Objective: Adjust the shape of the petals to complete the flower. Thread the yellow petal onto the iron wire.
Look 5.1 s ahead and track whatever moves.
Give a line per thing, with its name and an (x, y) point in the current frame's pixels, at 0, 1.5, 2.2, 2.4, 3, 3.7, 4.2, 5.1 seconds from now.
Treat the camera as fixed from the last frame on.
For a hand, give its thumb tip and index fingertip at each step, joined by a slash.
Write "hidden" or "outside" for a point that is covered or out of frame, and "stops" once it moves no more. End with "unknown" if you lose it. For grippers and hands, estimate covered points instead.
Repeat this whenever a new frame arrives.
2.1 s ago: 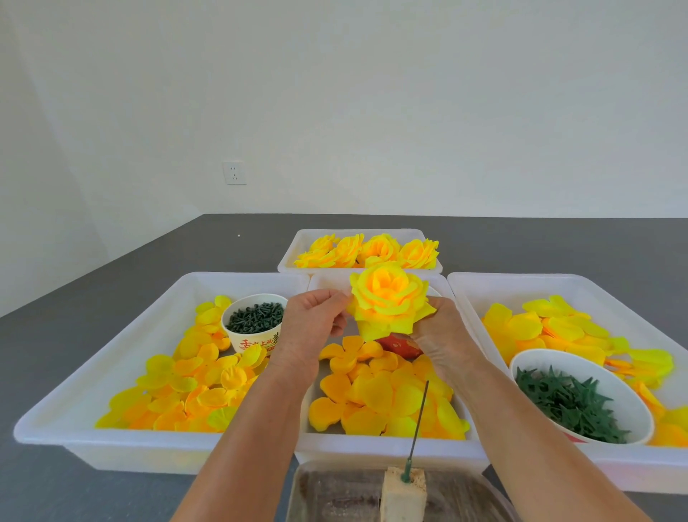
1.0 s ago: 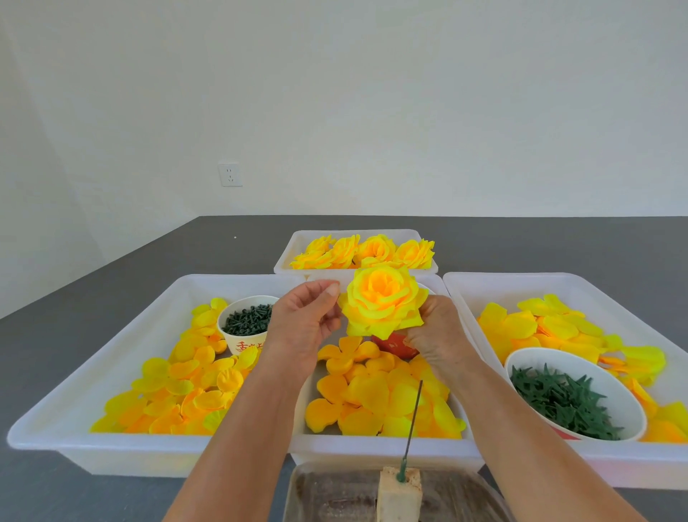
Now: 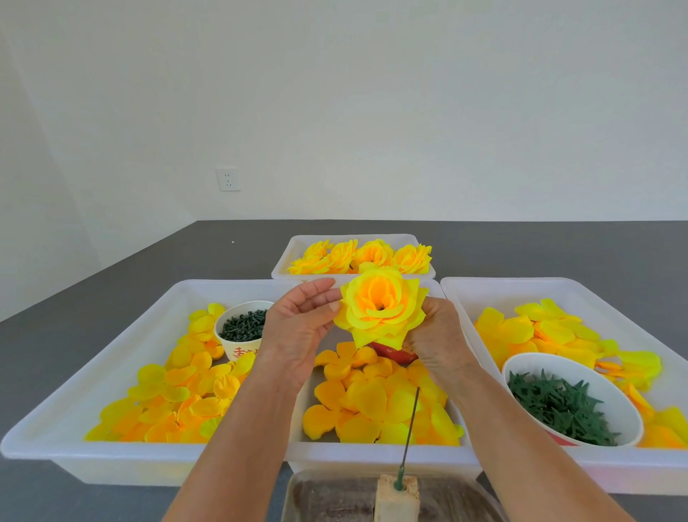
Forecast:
yellow fabric rose: (381, 306) (370, 307) (384, 254) (381, 236) (356, 230) (348, 259) stops
left hand: (338, 305)/(336, 281) (333, 302)/(333, 291) (339, 304)/(346, 309) (339, 309)/(346, 314) (344, 315)/(350, 318) (338, 312)/(345, 317) (340, 317)/(345, 320) (230, 350)/(232, 349)
right hand: (377, 313)/(379, 302) (368, 321)/(367, 315) (377, 277)/(383, 275) (373, 259)/(378, 256) (359, 247)/(357, 246) (383, 250)/(379, 250) (360, 273)/(365, 284) (284, 317)/(279, 332)

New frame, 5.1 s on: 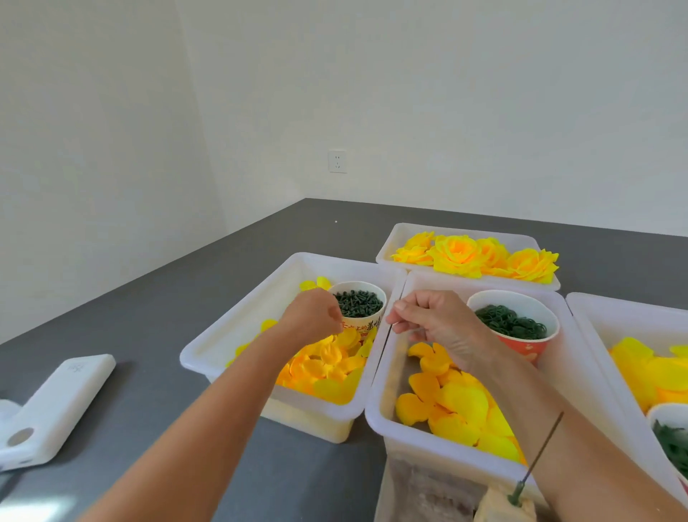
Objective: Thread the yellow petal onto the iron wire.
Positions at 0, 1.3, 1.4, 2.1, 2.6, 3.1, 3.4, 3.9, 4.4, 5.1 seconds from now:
small orange four-lobed petal: hidden (336, 311) (347, 300) (372, 308) (386, 316) (391, 317) (395, 319) (399, 315) (392, 310) (394, 322)
left hand: (338, 323)/(339, 323) (329, 303)/(325, 298) (342, 295)/(338, 286) (377, 289)/(379, 312) (387, 301)/(377, 312) (385, 296)/(393, 303) (392, 306)/(391, 315) (391, 314)/(387, 318) (389, 302)/(381, 315) (381, 302)/(378, 311)
right hand: (394, 304)/(387, 316) (388, 309)/(382, 323) (379, 298)/(375, 314) (386, 303)/(380, 307) (390, 303)/(383, 312) (396, 299)/(389, 297) (398, 306)/(391, 304) (400, 302)/(397, 304) (388, 320)/(389, 308) (397, 304)/(393, 313)

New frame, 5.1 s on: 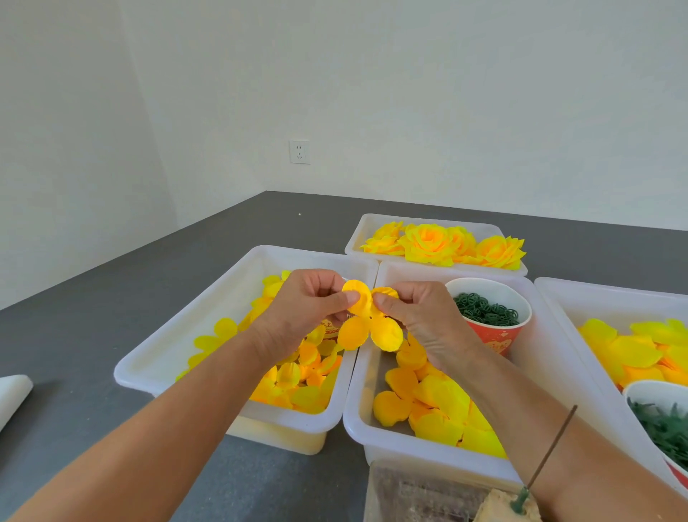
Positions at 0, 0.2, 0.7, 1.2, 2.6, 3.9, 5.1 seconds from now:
small orange four-lobed petal: (370, 315) (368, 306) (355, 311) (359, 318) (358, 313) (366, 281) (372, 292)
left hand: (355, 294)/(352, 303) (351, 283)/(353, 292) (361, 292)/(365, 296) (362, 292)/(363, 296) (358, 299)/(362, 300) (356, 273)/(368, 279) (357, 269)/(364, 274)
right hand: (372, 295)/(368, 305) (378, 290)/(381, 294) (369, 292)/(362, 298) (363, 292)/(368, 303) (370, 297)/(372, 297) (372, 284)/(369, 269) (383, 281)/(384, 292)

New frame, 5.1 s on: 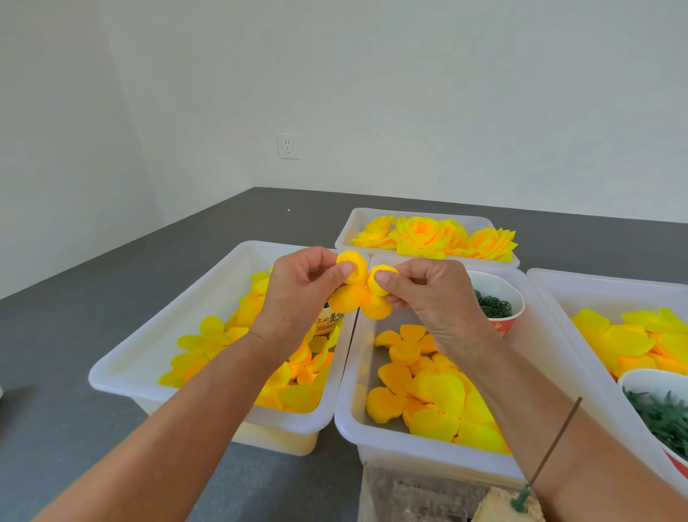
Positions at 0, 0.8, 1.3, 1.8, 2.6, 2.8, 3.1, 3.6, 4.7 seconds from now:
small orange four-lobed petal: (363, 285) (369, 284) (374, 297) (377, 295) (374, 297) (370, 296) (369, 295) (360, 275) (361, 272)
left hand: (348, 262)/(355, 267) (373, 290)/(364, 272) (368, 272)/(377, 274) (363, 268)/(375, 275) (360, 271)/(372, 288) (358, 277)/(367, 284) (366, 287)/(366, 283) (341, 269)/(337, 277) (349, 276)/(339, 283)
right hand: (374, 274)/(376, 285) (373, 269)/(364, 285) (373, 261)/(369, 271) (374, 265)/(368, 269) (369, 278)/(368, 285) (377, 284)/(378, 289) (376, 282)/(380, 282) (365, 280)/(365, 279) (348, 280)/(362, 279)

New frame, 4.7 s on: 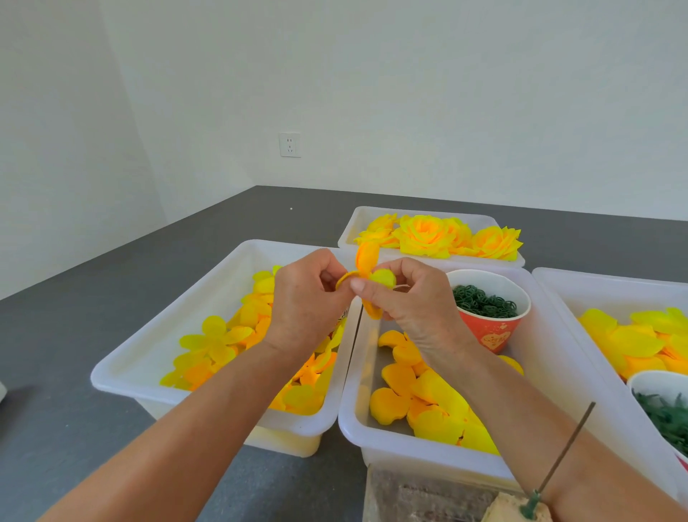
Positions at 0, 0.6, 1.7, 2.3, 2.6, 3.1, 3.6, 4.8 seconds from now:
small orange four-lobed petal: (364, 271) (330, 281) (317, 327) (307, 361) (307, 361) (307, 361) hidden hidden
small yellow-green four-lobed petal: (383, 279) (369, 293) (357, 304) (353, 305) (352, 312) (312, 342) stops
left hand: (352, 275)/(342, 282) (312, 270)/(307, 275) (290, 318)/(297, 318) (354, 298)/(352, 286) (347, 293)/(347, 286) (298, 327)/(296, 320) (302, 281)/(299, 271) (445, 312)/(416, 320)
right hand: (351, 280)/(365, 279) (375, 283)/(377, 288) (360, 297)/(364, 290) (357, 298)/(362, 294) (364, 291)/(369, 299) (429, 311)/(435, 309) (451, 413)/(450, 391) (454, 374)/(458, 361)

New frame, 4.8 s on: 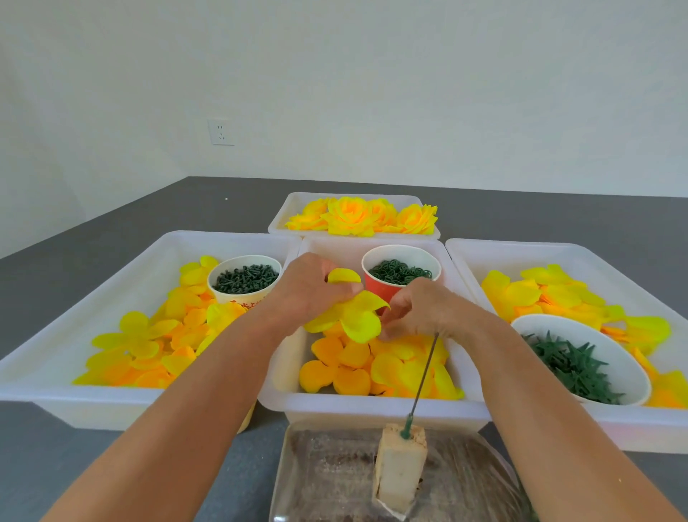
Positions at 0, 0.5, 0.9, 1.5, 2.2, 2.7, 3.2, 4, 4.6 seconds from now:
large yellow petal layer: (348, 309) (351, 321) (336, 348) (346, 312) (342, 295) (343, 259) (381, 321) (339, 278) (340, 296)
large yellow petal layer: (414, 364) (422, 362) (413, 338) (393, 320) (388, 282) (370, 319) (405, 305) (376, 270) (378, 295)
left hand: (362, 283)/(338, 294) (346, 301)/(363, 307) (360, 329)/(369, 333) (364, 289)/(353, 294) (349, 233)/(357, 252) (336, 243)/(338, 236) (384, 303)/(387, 296) (348, 257)/(349, 244) (354, 269)/(349, 269)
right hand: (373, 338)/(378, 326) (397, 349)/(387, 340) (392, 317)/(380, 318) (385, 284)/(374, 282) (378, 267)/(400, 288) (355, 307)/(356, 314) (389, 268)/(387, 256) (380, 266)/(373, 260) (368, 283)/(381, 295)

